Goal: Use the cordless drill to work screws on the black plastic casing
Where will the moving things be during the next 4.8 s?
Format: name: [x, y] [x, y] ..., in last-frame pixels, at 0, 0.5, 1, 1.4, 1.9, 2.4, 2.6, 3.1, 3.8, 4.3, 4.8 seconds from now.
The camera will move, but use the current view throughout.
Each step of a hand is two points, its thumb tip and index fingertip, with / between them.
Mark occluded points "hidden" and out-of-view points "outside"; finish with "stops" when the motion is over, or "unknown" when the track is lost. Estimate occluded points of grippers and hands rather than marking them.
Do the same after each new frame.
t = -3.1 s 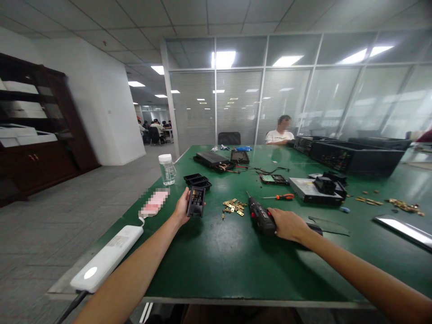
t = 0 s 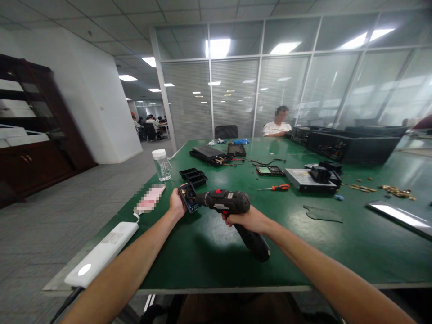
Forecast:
black plastic casing: [188, 198] [188, 197] [189, 197] [189, 197] [214, 216] [214, 208] [208, 198] [206, 193] [213, 197] [233, 181] [232, 184]
black and red cordless drill: [234, 208] [235, 207] [235, 208] [243, 213] [236, 209] [263, 205] [262, 208] [262, 210] [272, 214] stops
right hand: [229, 222]/[224, 219] [230, 221]/[224, 218] [230, 223]/[221, 216] [243, 228]/[232, 214] [235, 221]/[229, 213] [266, 212]/[258, 194] [269, 215]/[261, 198] [267, 214]/[258, 194] [221, 190]/[219, 194] [242, 178]/[239, 180] [240, 180]/[238, 182]

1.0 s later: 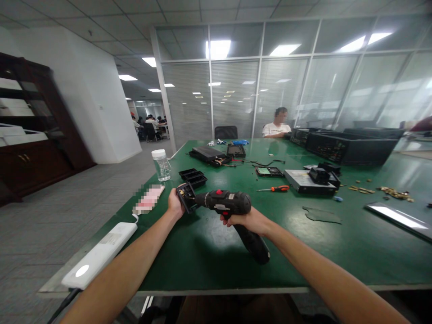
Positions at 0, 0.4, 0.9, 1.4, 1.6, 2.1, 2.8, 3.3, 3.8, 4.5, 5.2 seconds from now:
black plastic casing: [188, 198] [189, 198] [213, 216] [214, 209] [207, 199] [205, 194] [213, 197] [232, 182] [231, 185] [232, 186] [239, 185]
black and red cordless drill: [234, 209] [242, 214] [235, 210] [262, 206] [262, 209] [262, 210] [272, 215] stops
right hand: [229, 224]/[221, 217] [242, 229]/[231, 215] [234, 222]/[229, 214] [265, 213]/[258, 195] [268, 216]/[260, 199] [266, 215]/[257, 195] [220, 191]/[218, 195] [242, 179]/[239, 181] [240, 181]/[238, 183] [240, 188]/[239, 180] [247, 185]/[246, 180]

